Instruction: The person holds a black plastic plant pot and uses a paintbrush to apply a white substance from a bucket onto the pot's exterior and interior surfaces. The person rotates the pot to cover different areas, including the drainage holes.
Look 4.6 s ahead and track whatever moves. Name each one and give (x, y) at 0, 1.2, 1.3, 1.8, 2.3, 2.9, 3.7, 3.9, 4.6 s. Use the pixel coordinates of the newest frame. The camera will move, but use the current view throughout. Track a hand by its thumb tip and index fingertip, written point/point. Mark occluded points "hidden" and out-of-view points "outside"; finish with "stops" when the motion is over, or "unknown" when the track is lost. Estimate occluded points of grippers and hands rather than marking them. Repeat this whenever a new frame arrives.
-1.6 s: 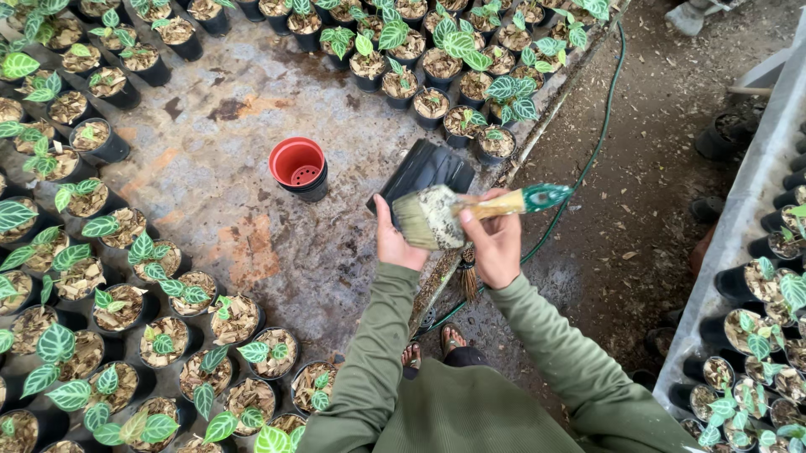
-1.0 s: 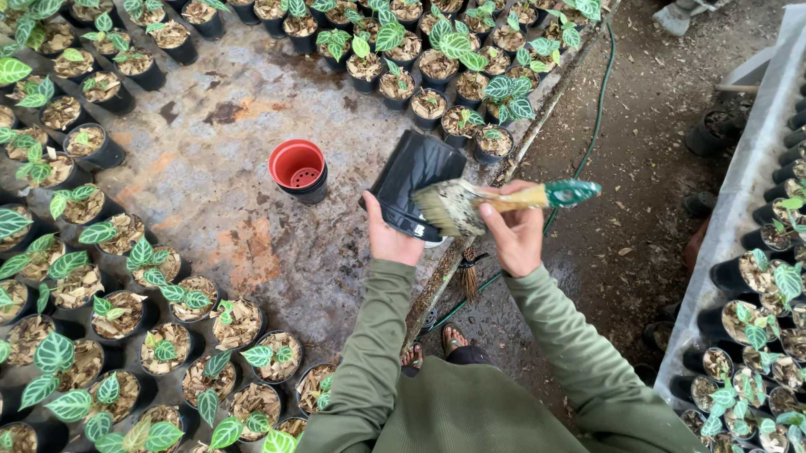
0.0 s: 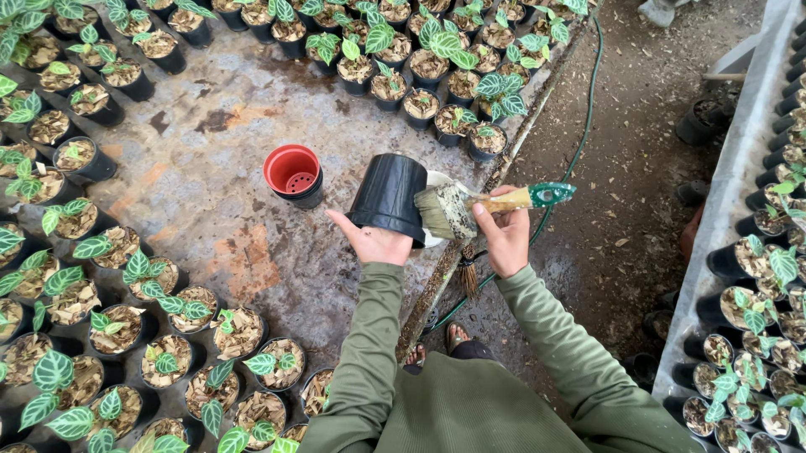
black plastic plant pot: (389, 199) (371, 263) (370, 261) (378, 256) (387, 210) (385, 218) (361, 204) (363, 202) (354, 188)
paintbrush with green-tipped wooden handle: (489, 204) (429, 224) (427, 223) (451, 206) (438, 178) (458, 172) (474, 170) (490, 167) (469, 208)
left hand: (328, 210)/(381, 181) (353, 276)/(359, 265) (352, 276)/(356, 265) (363, 268)/(361, 262) (370, 218)/(387, 207) (370, 225)/(382, 218) (335, 218)/(353, 202) (323, 214)/(350, 192) (297, 208)/(325, 181)
right hand: (479, 208)/(493, 193) (427, 222)/(426, 214) (426, 222)/(425, 214) (460, 193)/(458, 200) (430, 187)/(438, 168) (443, 177)/(455, 163) (459, 174)/(475, 159) (475, 167)/(490, 156) (456, 217)/(468, 199)

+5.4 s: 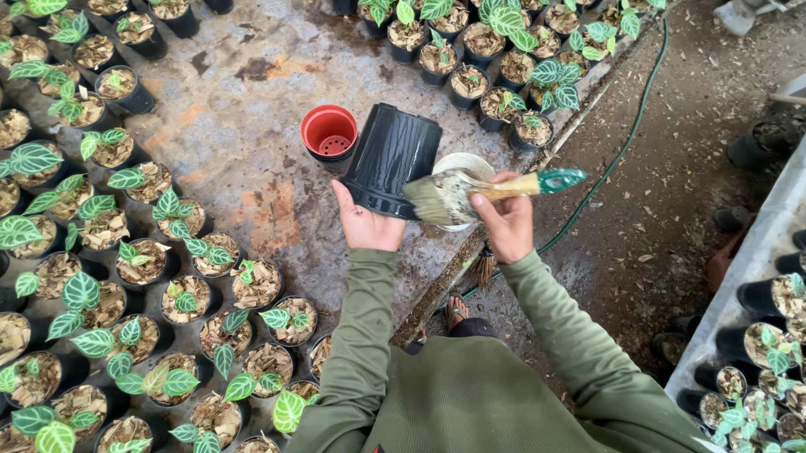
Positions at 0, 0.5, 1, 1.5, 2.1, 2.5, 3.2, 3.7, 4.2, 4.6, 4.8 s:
black plastic plant pot: (392, 161) (409, 164) (427, 177) (428, 172) (403, 199) (403, 226) (402, 228) (416, 190) (410, 191) (435, 207) (439, 208)
paintbrush with green-tipped wooden handle: (490, 191) (503, 193) (556, 159) (536, 162) (488, 161) (451, 186) (474, 179) (479, 142) (523, 121) (499, 119) (528, 102)
left hand: (331, 178)/(363, 151) (348, 179)/(389, 155) (363, 187)/(403, 165) (372, 182)/(409, 162) (365, 202)/(382, 191) (399, 242)/(389, 232) (381, 240)/(384, 232) (407, 198)/(402, 192) (400, 205)/(393, 196) (429, 229)/(429, 219) (432, 234)/(432, 225)
right hand: (477, 196)/(489, 182) (490, 199)/(508, 181) (542, 157)/(559, 148) (526, 163)/(541, 152) (484, 161)/(486, 160) (448, 185)/(448, 181) (488, 166)/(477, 178) (468, 154)/(474, 137) (507, 129)/(516, 115) (480, 129)/(492, 114) (506, 104)/(518, 92)

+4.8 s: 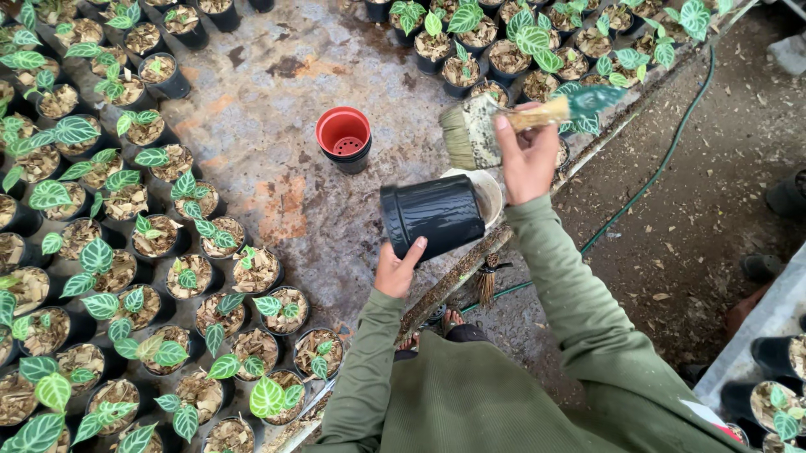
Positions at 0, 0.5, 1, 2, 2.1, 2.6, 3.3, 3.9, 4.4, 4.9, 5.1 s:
black plastic plant pot: (432, 216) (407, 196) (412, 192) (423, 178) (419, 180) (378, 188) (379, 203) (393, 233) (405, 241) (393, 255) (394, 249)
paintbrush with green-tipped wooden handle: (525, 120) (524, 182) (524, 189) (540, 208) (511, 208) (504, 204) (489, 197) (518, 181) (473, 203) (459, 218) (462, 211)
left hand: (421, 241)/(423, 232) (390, 208)/(387, 194) (378, 202)/(395, 189) (381, 186)/(400, 174) (381, 187)/(399, 173) (336, 206)/(352, 187) (343, 230)/(355, 207) (368, 228)/(384, 211) (393, 252)/(391, 239) (380, 268)/(377, 263) (374, 267)/(380, 254)
right hand: (501, 119)/(517, 109) (508, 184)/(523, 170) (506, 189)/(524, 176) (528, 208)/(544, 197) (498, 212)/(515, 196) (489, 205)/(502, 191) (478, 203)/(485, 188) (513, 178)/(512, 177) (471, 202)/(470, 197) (454, 216)/(456, 211) (456, 207)/(459, 206)

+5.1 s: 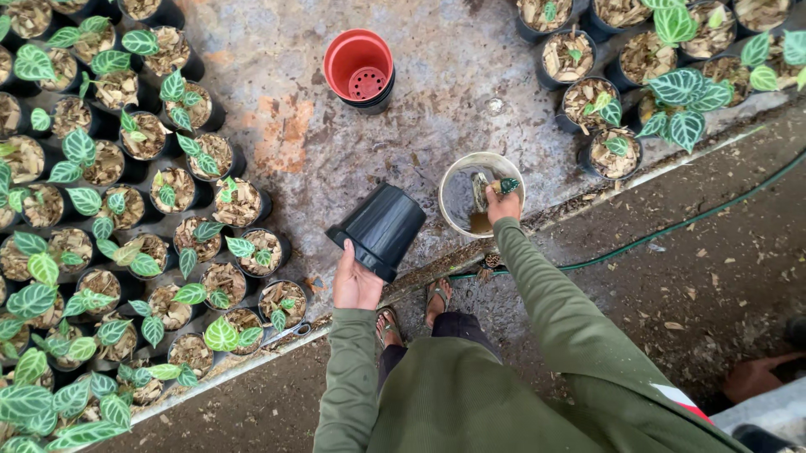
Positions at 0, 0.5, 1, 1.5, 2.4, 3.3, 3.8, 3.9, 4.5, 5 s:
black plastic plant pot: (379, 230) (392, 192) (414, 174) (407, 212) (410, 232) (397, 235) (404, 236) (405, 239) (423, 245) (423, 246)
paintbrush with green-tipped wooden handle: (492, 190) (534, 204) (470, 245) (476, 303) (460, 319) (543, 331) (490, 334) (530, 351) (540, 357) (505, 346)
left hand: (347, 245)/(362, 229) (336, 201)/(369, 184) (362, 188)/(403, 179) (349, 199)/(401, 195) (380, 220)/(422, 221) (364, 224)/(404, 223) (372, 228)/(409, 227) (372, 227)/(411, 227) (407, 280)/(426, 261) (408, 289)/(420, 282)
right hand: (488, 185)/(492, 183) (557, 193)/(528, 187) (444, 247)/(473, 230) (447, 297)/(475, 287) (432, 310)/(464, 305) (517, 305)/(552, 312) (461, 316)/(493, 314) (507, 328)/(539, 335) (500, 336)/(529, 333) (474, 345)/(502, 330)

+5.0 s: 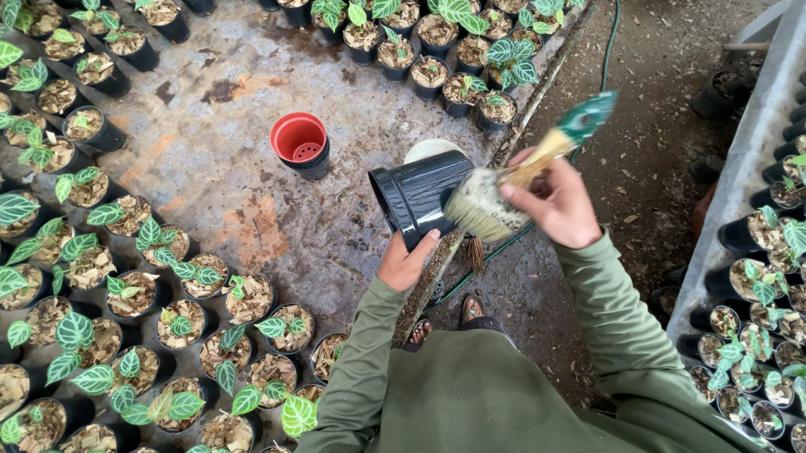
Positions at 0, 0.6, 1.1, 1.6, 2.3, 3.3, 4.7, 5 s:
black plastic plant pot: (422, 196) (441, 205) (413, 184) (419, 184) (412, 184) (391, 211) (404, 232) (413, 220)
paintbrush with green-tipped wooden handle: (525, 172) (592, 115) (569, 158) (559, 171) (537, 175) (481, 150) (437, 178) (457, 164)
left hand: (435, 233)/(438, 229) (443, 253)/(445, 240) (397, 205)/(402, 184) (393, 201)/(405, 180) (367, 193)/(384, 178) (379, 217)/(380, 207) (417, 242)/(394, 237) (399, 235)/(402, 228)
right hand: (508, 192)/(515, 168) (562, 122)/(587, 98) (535, 161)/(561, 142) (525, 177)/(553, 158) (509, 183)/(531, 164) (478, 151)/(478, 146) (434, 180)/(441, 174) (457, 152)/(457, 159)

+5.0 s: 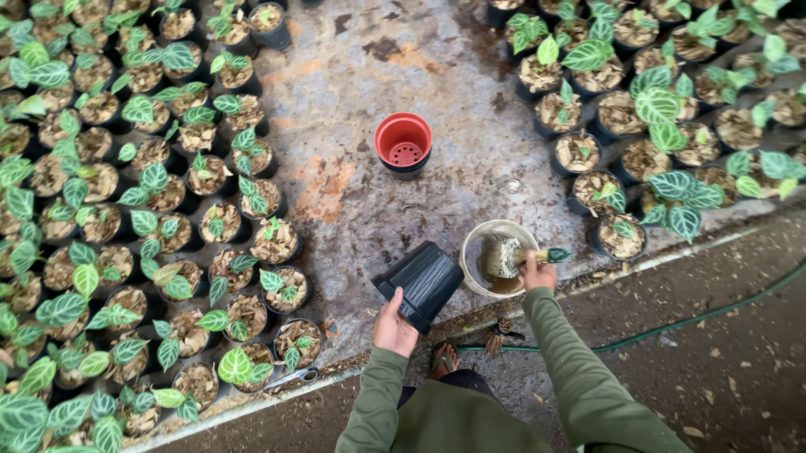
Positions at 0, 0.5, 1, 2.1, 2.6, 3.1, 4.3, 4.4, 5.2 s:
black plastic plant pot: (421, 284) (448, 264) (454, 265) (430, 261) (455, 276) (482, 282) (489, 315) (486, 322) (472, 319)
paintbrush with green-tipped wooden handle: (524, 255) (588, 274) (618, 331) (534, 374) (483, 378) (449, 418) (507, 441) outside outside
left hand: (396, 289)/(409, 283) (428, 257)/(448, 252) (421, 249)/(455, 253) (407, 268)/(431, 258) (398, 254)/(450, 268) (431, 268)/(483, 280) (453, 301)/(485, 311) (445, 294)/(481, 306) (428, 272)/(465, 286)
right hand: (530, 247)/(530, 250) (581, 274)/(597, 263) (580, 308)/(624, 313) (504, 356)/(544, 357) (455, 360)/(493, 362) (432, 385)/(443, 398) (482, 415)/(521, 431) (508, 423)/(545, 440) (570, 441)/outside

